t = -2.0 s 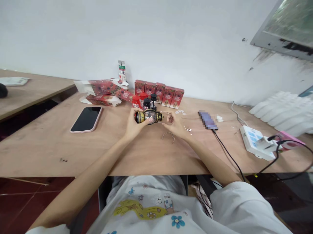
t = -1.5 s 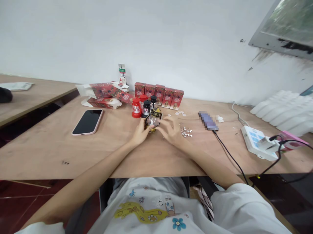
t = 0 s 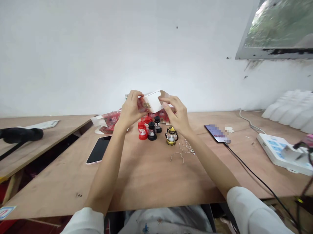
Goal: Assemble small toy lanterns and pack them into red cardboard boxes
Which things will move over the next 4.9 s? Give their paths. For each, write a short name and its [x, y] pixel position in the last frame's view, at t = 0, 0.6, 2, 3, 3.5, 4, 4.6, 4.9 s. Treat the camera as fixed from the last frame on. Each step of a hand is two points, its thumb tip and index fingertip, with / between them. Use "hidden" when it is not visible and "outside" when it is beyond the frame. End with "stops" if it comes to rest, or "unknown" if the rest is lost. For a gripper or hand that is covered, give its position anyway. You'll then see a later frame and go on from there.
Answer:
gold toy lantern: [171, 136] [171, 136] [171, 136] [171, 136] [171, 136] [169, 131] [180, 108] [175, 111]
red cardboard box: [151, 103] [161, 110] [158, 111] [160, 117] [144, 111] [150, 110] [166, 121] [168, 125]
left hand: [146, 110]/[144, 97] [160, 122]/[168, 113] [159, 117]/[157, 106] [161, 126]/[156, 109] [145, 108]/[137, 90] [156, 114]/[143, 98] [168, 130]/[164, 110] [172, 128]/[164, 110]
right hand: [164, 104]/[159, 101] [168, 116]/[163, 103] [170, 103]/[164, 100] [157, 121]/[157, 106] [155, 127]/[150, 113] [172, 137]/[166, 126] [176, 112]/[185, 97] [171, 118]/[173, 108]

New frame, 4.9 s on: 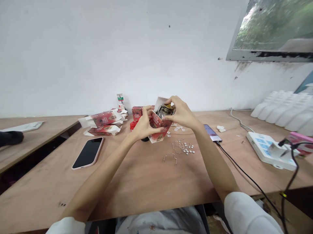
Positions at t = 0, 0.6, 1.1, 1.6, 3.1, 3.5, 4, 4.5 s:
red cardboard box: [158, 125] [162, 123] [160, 127] [158, 125] [180, 116] stops
black toy lantern: [145, 139] [145, 139] [145, 139] [145, 139] [144, 133] [145, 133] [145, 133] [156, 127]
left hand: [164, 129]/[156, 110] [162, 125]/[161, 110] [161, 127]/[159, 103] [158, 121]/[154, 109] [144, 130]/[147, 123] [144, 131]/[150, 125] [144, 130]/[152, 124] [154, 130]/[154, 123]
right hand: [163, 118]/[165, 108] [174, 106]/[171, 99] [163, 113]/[158, 98] [163, 107]/[155, 103] [176, 120]/[178, 108] [173, 117]/[177, 106] [170, 146]/[166, 142] [183, 138]/[180, 136]

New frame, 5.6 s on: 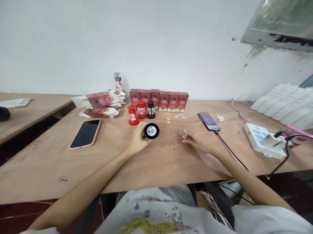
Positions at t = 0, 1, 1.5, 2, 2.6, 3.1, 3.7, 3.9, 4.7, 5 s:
black toy lantern: [151, 131] [152, 137] [153, 137] [154, 138] [154, 137] [154, 137] [154, 137] [154, 137] [151, 133] [150, 132]
silver button battery: hidden [190, 135] [188, 136] [156, 137] hidden hidden hidden hidden hidden hidden
silver button battery: hidden hidden hidden hidden [191, 133] [182, 133] [154, 135] [153, 137] hidden hidden
left hand: [154, 136]/[152, 127] [155, 140]/[157, 133] [155, 141]/[157, 134] [155, 141]/[158, 134] [155, 140]/[157, 134] [155, 141]/[157, 134] [155, 140]/[156, 135] [153, 140]/[155, 135] [151, 138]/[153, 131] [151, 137]/[152, 130]
right hand: [183, 139]/[186, 141] [190, 134]/[189, 137] [189, 137]/[189, 139] [158, 136]/[158, 138] [191, 131]/[191, 134] [183, 133]/[181, 134] [154, 134]/[156, 135] [151, 136]/[157, 129] [177, 118]/[174, 118] [174, 115]/[172, 115]

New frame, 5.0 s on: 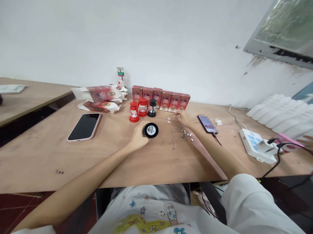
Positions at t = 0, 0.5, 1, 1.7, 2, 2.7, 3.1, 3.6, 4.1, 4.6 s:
black toy lantern: [151, 130] [151, 130] [152, 133] [154, 135] [155, 136] [157, 132] [156, 132] [153, 128] stops
white plastic battery cover: [178, 116] [161, 124] [154, 133] [155, 135] [156, 135] [158, 131] hidden hidden hidden hidden
left hand: [151, 135]/[153, 128] [150, 134]/[152, 128] [150, 138]/[155, 130] [152, 139]/[157, 132] [153, 140]/[158, 132] [159, 139]/[158, 128] [156, 138]/[156, 128] [152, 134]/[152, 124] stops
right hand: [174, 116]/[172, 116] [162, 125]/[162, 124] [161, 139]/[151, 138] [156, 141]/[156, 140] [157, 139]/[157, 141] [156, 140]/[158, 135] [158, 138]/[161, 131] [170, 120]/[168, 117] [171, 122]/[169, 124] [170, 121]/[166, 120]

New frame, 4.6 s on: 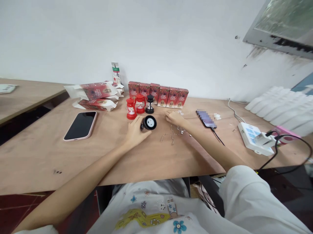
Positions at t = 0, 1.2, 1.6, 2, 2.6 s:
black toy lantern: [149, 124] [152, 129] [150, 127] [150, 127] [144, 120]
small white plastic tab: [166, 117] [158, 127] [156, 125] hidden hidden
left hand: [149, 130]/[148, 121] [152, 135]/[152, 126] [151, 134]/[151, 125] [152, 133]/[152, 125] [148, 125]/[145, 117]
right hand: [168, 117]/[165, 116] [160, 128]/[158, 126] [160, 129]/[158, 125] [157, 133]/[158, 120] [168, 128]/[162, 123]

